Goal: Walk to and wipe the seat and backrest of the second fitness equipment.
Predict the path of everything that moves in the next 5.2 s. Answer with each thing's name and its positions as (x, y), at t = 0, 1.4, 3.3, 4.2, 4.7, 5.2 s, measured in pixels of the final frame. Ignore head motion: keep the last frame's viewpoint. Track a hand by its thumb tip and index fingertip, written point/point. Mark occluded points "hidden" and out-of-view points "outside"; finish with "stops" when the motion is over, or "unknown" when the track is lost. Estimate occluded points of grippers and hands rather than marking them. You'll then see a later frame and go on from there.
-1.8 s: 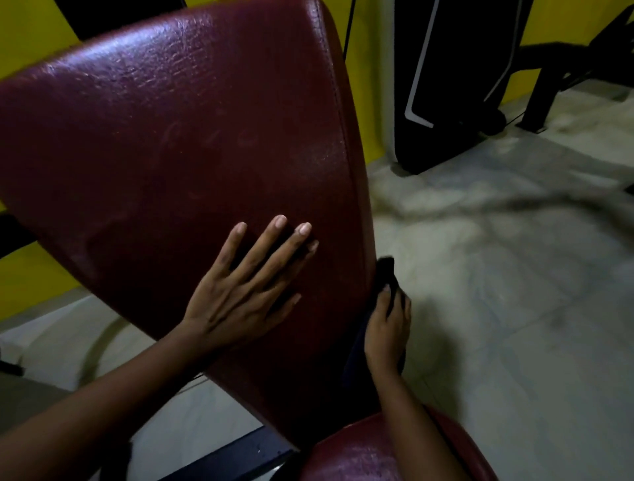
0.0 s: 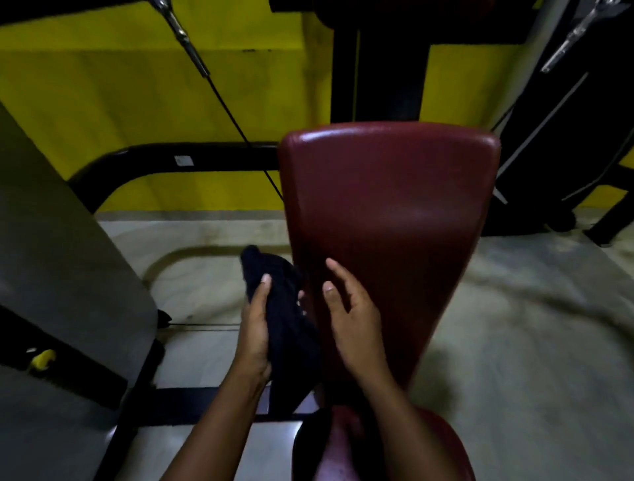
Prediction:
dark navy cleaning cloth: (285, 322) (292, 290) (291, 385) hidden hidden (371, 335)
left hand: (271, 277)/(287, 275) (285, 273)/(295, 270) (279, 341)/(302, 343) unknown
right hand: (325, 277)/(324, 253) (329, 287)/(332, 261) (300, 374)/(311, 343) unknown

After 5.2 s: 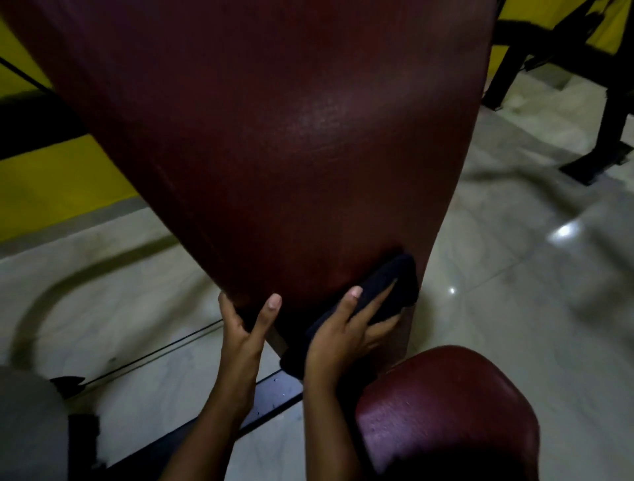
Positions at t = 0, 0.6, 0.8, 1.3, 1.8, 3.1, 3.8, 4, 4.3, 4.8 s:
dark navy cleaning cloth: (362, 303) (380, 235) (277, 176) outside outside hidden hidden hidden hidden outside
left hand: (283, 308)/(244, 267) (229, 228)/(189, 194) (174, 161)/(165, 152) outside/(77, 17) outside/(53, 11) unknown
right hand: (359, 290)/(394, 285) (380, 210)/(418, 203) (222, 186)/(245, 112) outside outside unknown

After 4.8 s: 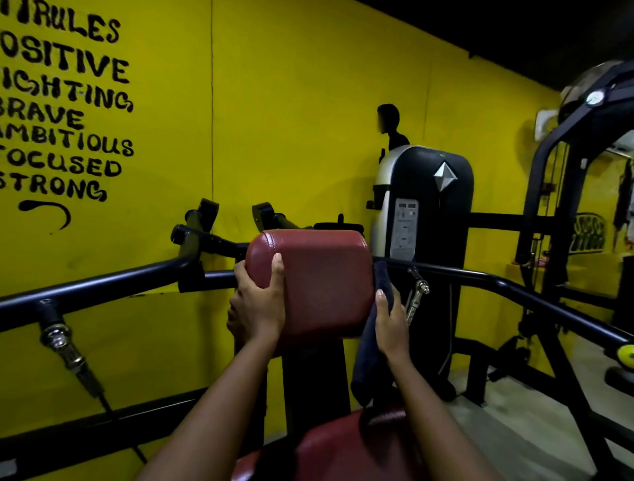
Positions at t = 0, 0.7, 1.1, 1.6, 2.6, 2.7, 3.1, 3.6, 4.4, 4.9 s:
dark navy cleaning cloth: (374, 337) (350, 331) (296, 345) (294, 314) (317, 275) (334, 269) (340, 313) (355, 439) outside hidden
left hand: (278, 254)/(241, 258) (277, 254)/(246, 260) (229, 278)/(236, 284) (221, 291)/(238, 293) (264, 262)/(254, 269) (265, 264)/(253, 267) (262, 258)/(253, 270) (252, 366)/(247, 362) unknown
right hand: (378, 291)/(385, 279) (370, 310)/(394, 315) (257, 354)/(297, 327) (249, 321)/(247, 281) (290, 260)/(296, 228) (316, 240)/(324, 218) (318, 296)/(334, 278) (325, 394)/(323, 346) outside unknown

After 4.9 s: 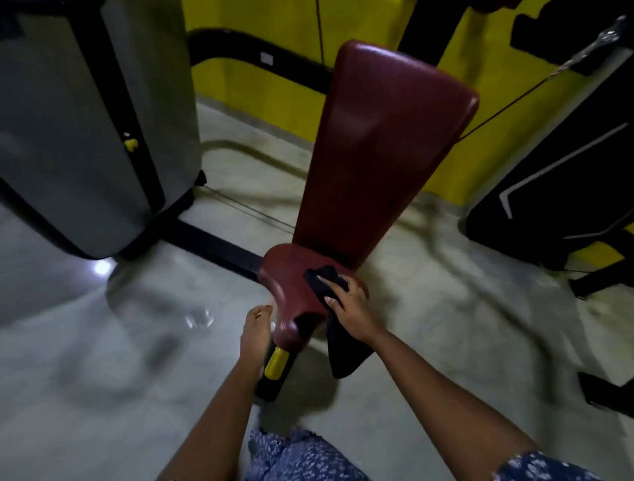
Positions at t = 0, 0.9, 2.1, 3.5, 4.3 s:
dark navy cleaning cloth: (342, 319) (306, 282) (311, 264) (355, 287) (323, 323)
left hand: (266, 308)/(267, 307) (264, 306)/(271, 320) (291, 274)/(272, 295) (293, 273)/(274, 295) (289, 284)/(286, 303)
right hand: (326, 295)/(319, 273) (281, 286)/(271, 286) (273, 248)/(265, 241) (341, 269)/(340, 261) (330, 300)/(352, 313)

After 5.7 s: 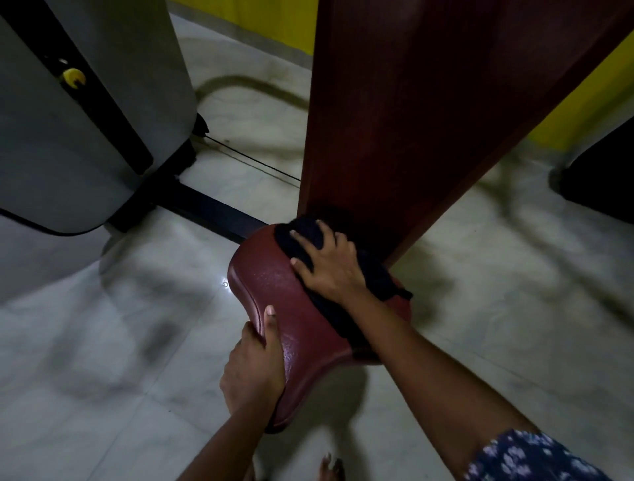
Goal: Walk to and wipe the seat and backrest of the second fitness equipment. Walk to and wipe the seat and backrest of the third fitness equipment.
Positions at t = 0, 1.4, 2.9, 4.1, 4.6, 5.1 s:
dark navy cleaning cloth: (342, 280) outside hidden outside outside outside
left hand: (268, 313)/(264, 329) outside/(23, 382) unknown
right hand: (292, 255)/(294, 227) (170, 445)/(205, 352) unknown

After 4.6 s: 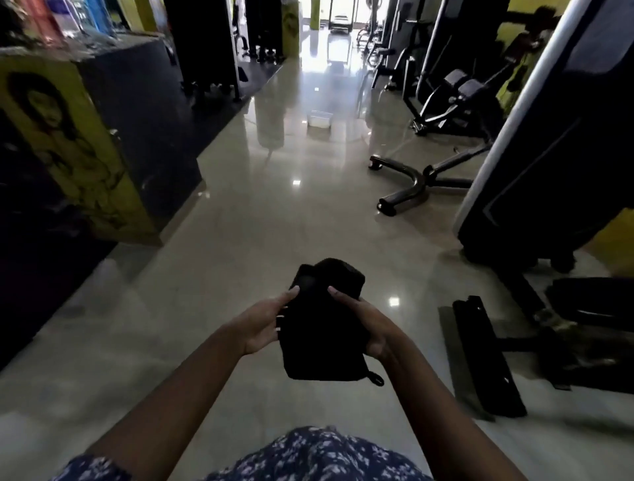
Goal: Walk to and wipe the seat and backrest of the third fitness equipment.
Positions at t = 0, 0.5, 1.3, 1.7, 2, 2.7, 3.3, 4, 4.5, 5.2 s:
dark navy cleaning cloth: (324, 322) (302, 191) (334, 94) (334, 77) (342, 63) (364, 52) (392, 42) (423, 37) (451, 42) (501, 38)
left hand: (302, 291)/(314, 302) (290, 168)/(287, 165) (330, 89)/(326, 93) (335, 68)/(336, 74) (343, 53)/(348, 58) (357, 43)/(358, 46) (387, 32)/(388, 37) (423, 27)/(426, 31) (458, 28)/(461, 31) (511, 28)/(516, 30)
right hand: (328, 292)/(320, 293) (315, 173)/(319, 180) (338, 87)/(339, 89) (338, 61)/(337, 62) (341, 57)/(346, 59) (366, 44)/(363, 48) (396, 33)/(396, 40) (427, 31)/(430, 33) (456, 34)/(460, 38) (502, 34)/(505, 37)

